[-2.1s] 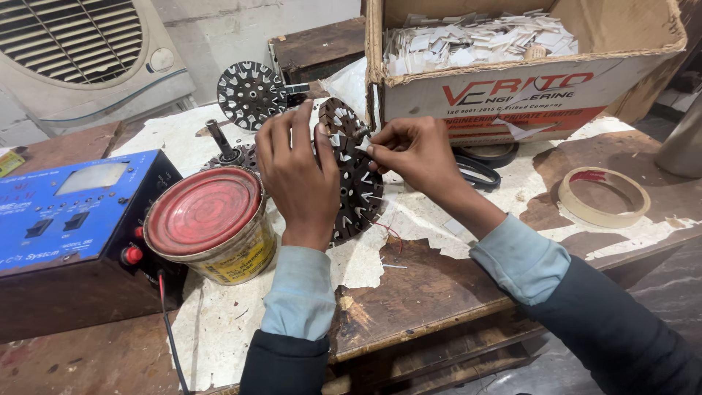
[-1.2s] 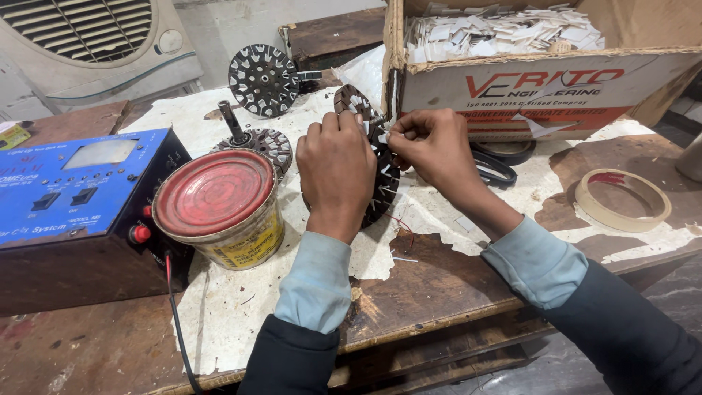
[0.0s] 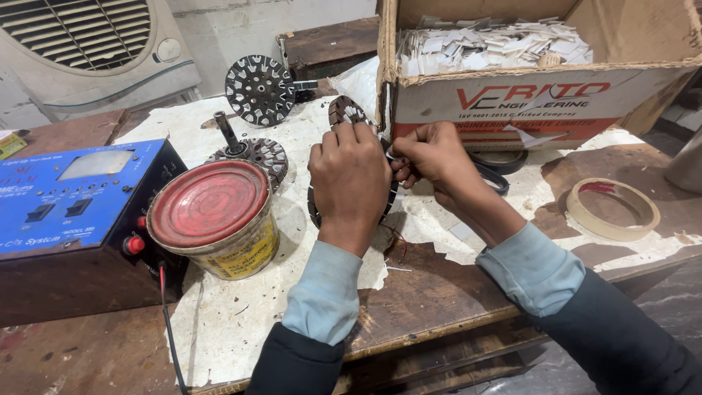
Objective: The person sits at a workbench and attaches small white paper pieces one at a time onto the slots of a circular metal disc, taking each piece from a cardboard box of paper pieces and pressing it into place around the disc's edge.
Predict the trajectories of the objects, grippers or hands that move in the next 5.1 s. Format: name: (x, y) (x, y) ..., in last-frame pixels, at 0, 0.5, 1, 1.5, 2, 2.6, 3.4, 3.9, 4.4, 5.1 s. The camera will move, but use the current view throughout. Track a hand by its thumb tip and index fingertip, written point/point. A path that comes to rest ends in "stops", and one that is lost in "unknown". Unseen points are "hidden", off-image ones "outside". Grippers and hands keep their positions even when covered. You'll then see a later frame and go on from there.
slotted dark metal disc with white inserts: (387, 195) (377, 199) (348, 196) (335, 204) (348, 191) (331, 153) (315, 192) (315, 217) stops
small white paper piece: (389, 157) (375, 144) (375, 144) (368, 146) (370, 144) hidden hidden hidden hidden hidden
small white paper piece: (462, 232) (462, 232) (462, 232) (462, 232) (462, 232) (462, 232) (425, 189) (397, 156) (372, 147) (371, 146)
left hand: (370, 133)/(361, 143) (359, 130)/(349, 141) (376, 151)/(351, 133) (368, 158)/(340, 134) (365, 153)/(335, 135) (345, 136)/(305, 135) (332, 149)/(309, 128) (370, 145)/(364, 139) (351, 126)/(372, 147) (361, 151)/(361, 143)
right hand: (395, 145)/(396, 159) (377, 143)/(384, 153) (385, 145)/(372, 147) (377, 145)/(367, 156) (376, 147)/(365, 142) (458, 229)/(426, 205) (399, 191)/(405, 186) (403, 143)/(401, 127) (393, 144)/(390, 135) (382, 150)/(378, 139)

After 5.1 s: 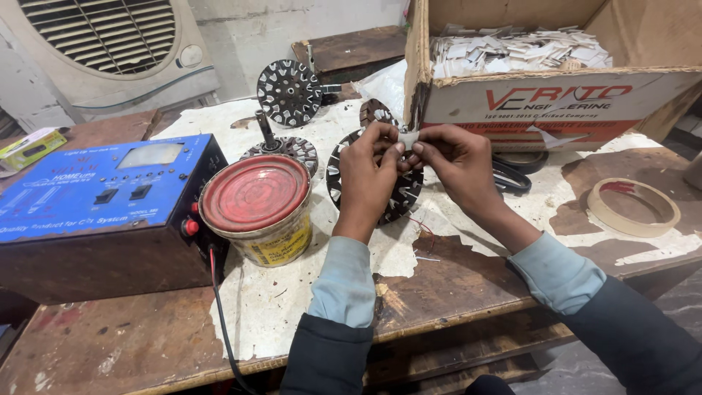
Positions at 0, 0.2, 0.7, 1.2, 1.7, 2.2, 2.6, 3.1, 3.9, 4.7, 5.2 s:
small white paper piece: (408, 140) (407, 144) (404, 153) (386, 142) (397, 133) (397, 132) (392, 135) (392, 139) (406, 143) (415, 132) (444, 190)
left hand: (398, 145)/(398, 138) (398, 146)/(398, 145) (397, 151)/(399, 147) (378, 140)/(379, 138) (378, 125)/(387, 137) (396, 137)/(398, 122) (393, 137)/(400, 137) (392, 140)/(396, 145) (395, 147)/(401, 147) (408, 148)/(408, 123) (418, 151)/(412, 133)
right hand: (417, 146)/(413, 136) (419, 150)/(415, 135) (412, 147)/(411, 145) (395, 143)/(398, 142) (411, 138)/(418, 134) (405, 135)/(417, 137) (402, 137)/(404, 135) (404, 138)/(396, 131) (407, 150)/(403, 143) (421, 121)/(414, 127) (407, 134)/(398, 145)

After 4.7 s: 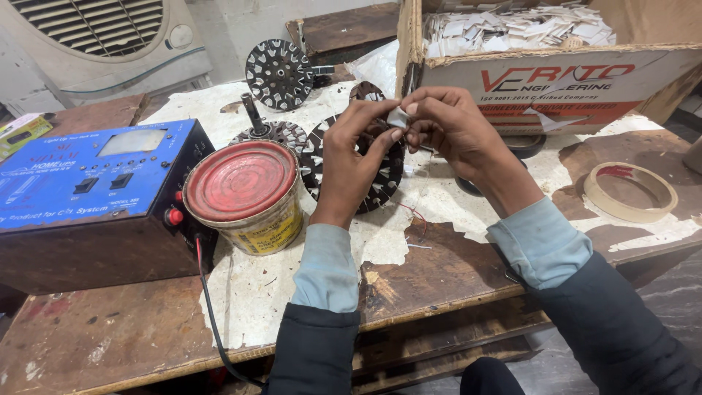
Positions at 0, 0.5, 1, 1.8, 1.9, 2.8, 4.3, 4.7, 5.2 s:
small white paper piece: (398, 117) (431, 178) (432, 223) (432, 223) (432, 223) hidden (390, 114) (395, 122) (387, 123)
left hand: (398, 133)/(397, 107) (408, 136)/(402, 118) (381, 118)/(379, 118) (386, 121)/(383, 123) (384, 117)/(383, 118) (333, 104)/(314, 82) (378, 120)/(379, 115) (378, 122)/(378, 127) (376, 123)/(376, 126)
right hand: (411, 105)/(404, 110) (398, 118)/(389, 129) (432, 234)/(407, 227) (430, 183)/(434, 177) (438, 211)/(420, 194) (422, 184)/(412, 176) (395, 132)/(385, 120) (404, 124)/(392, 117) (393, 141)/(384, 108)

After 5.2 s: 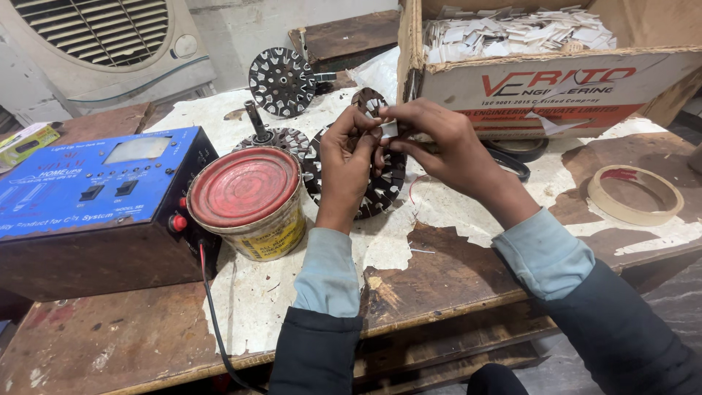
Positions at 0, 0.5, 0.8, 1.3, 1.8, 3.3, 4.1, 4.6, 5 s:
slotted dark metal disc with white inserts: (377, 181) (377, 181) (388, 162) (399, 167) (404, 168) (411, 171) (388, 170) stops
small white paper piece: (388, 128) (392, 127) (402, 126) (396, 136) (399, 136) (399, 130) (392, 131) (391, 130) hidden
left hand: (378, 128)/(378, 132) (386, 135)/(390, 134) (360, 123)/(360, 105) (380, 125)/(366, 116) (389, 131)/(373, 115) (399, 132)/(383, 117) (393, 137)/(361, 116) (388, 136)/(358, 116) (383, 134)/(353, 114)
right hand: (394, 146)/(385, 114) (399, 152)/(401, 133) (414, 126)/(410, 125) (406, 130)/(404, 138) (409, 129)/(406, 139) (406, 126)/(408, 137) (399, 130)/(390, 133) (400, 133)/(392, 132) (405, 127)/(406, 110)

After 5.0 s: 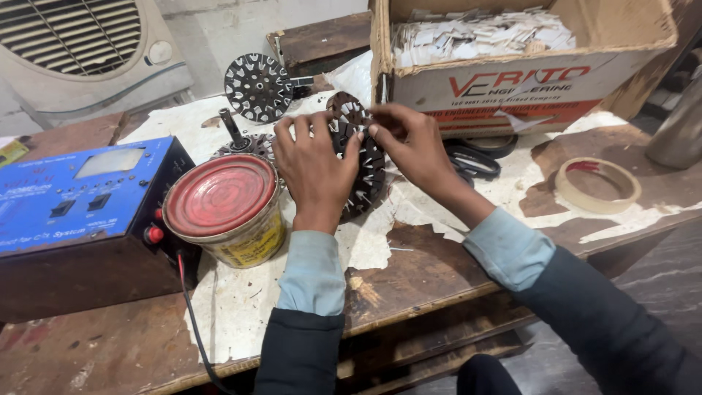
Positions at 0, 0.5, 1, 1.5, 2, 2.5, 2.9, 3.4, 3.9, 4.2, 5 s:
small white paper piece: hidden hidden hidden (457, 29) (449, 11) (347, 117) (355, 113) (356, 112) (347, 105) (353, 106) (348, 112)
left hand: (356, 138)/(326, 119) (353, 142)/(354, 120) (341, 144)/(354, 121) (340, 146)/(349, 120) (340, 145)/(350, 106) (327, 112)/(334, 124) (347, 119)/(341, 111) (345, 122)/(343, 113) (345, 127)/(348, 112) (352, 124)/(343, 106) (340, 116)/(338, 112)
right hand: (378, 130)/(378, 113) (449, 50)/(438, 42) (448, 53)/(447, 42) (461, 30)/(461, 30) outside (362, 116)/(345, 111) (364, 112)/(354, 93) (360, 114)/(355, 79) (361, 124)/(351, 105) (364, 108)/(360, 98) (360, 116)/(350, 99)

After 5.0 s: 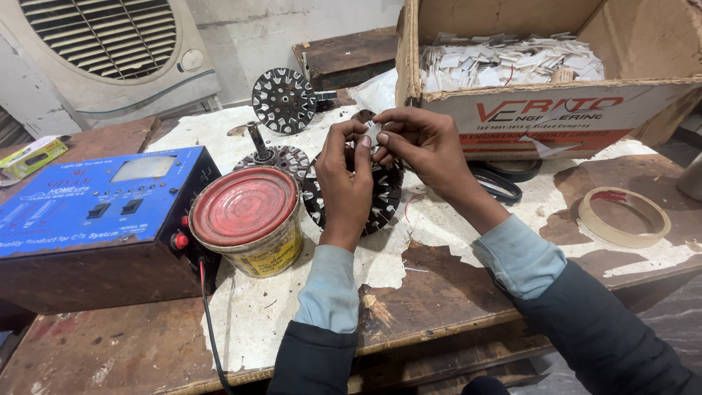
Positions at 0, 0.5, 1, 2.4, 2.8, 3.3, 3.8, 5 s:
slotted dark metal disc with white inserts: (378, 189) (378, 189) (378, 189) (371, 192) (372, 191) (379, 192) (391, 200) (370, 195)
small white paper piece: (372, 133) (376, 141) (366, 145) (391, 151) (386, 160) (388, 157) hidden (380, 151)
left hand: (364, 137)/(362, 133) (370, 143)/(371, 141) (358, 142)/(350, 145) (369, 144)/(354, 146) (360, 137)/(348, 145) (374, 139)/(359, 143) (402, 177)/(381, 158) (377, 163)/(371, 140)
right hand: (383, 137)/(374, 120) (387, 137)/(379, 132) (372, 169)/(358, 134) (399, 150)/(401, 155) (392, 157)/(396, 160) (400, 162)/(405, 167) (424, 157)/(434, 159) (386, 145)/(387, 145)

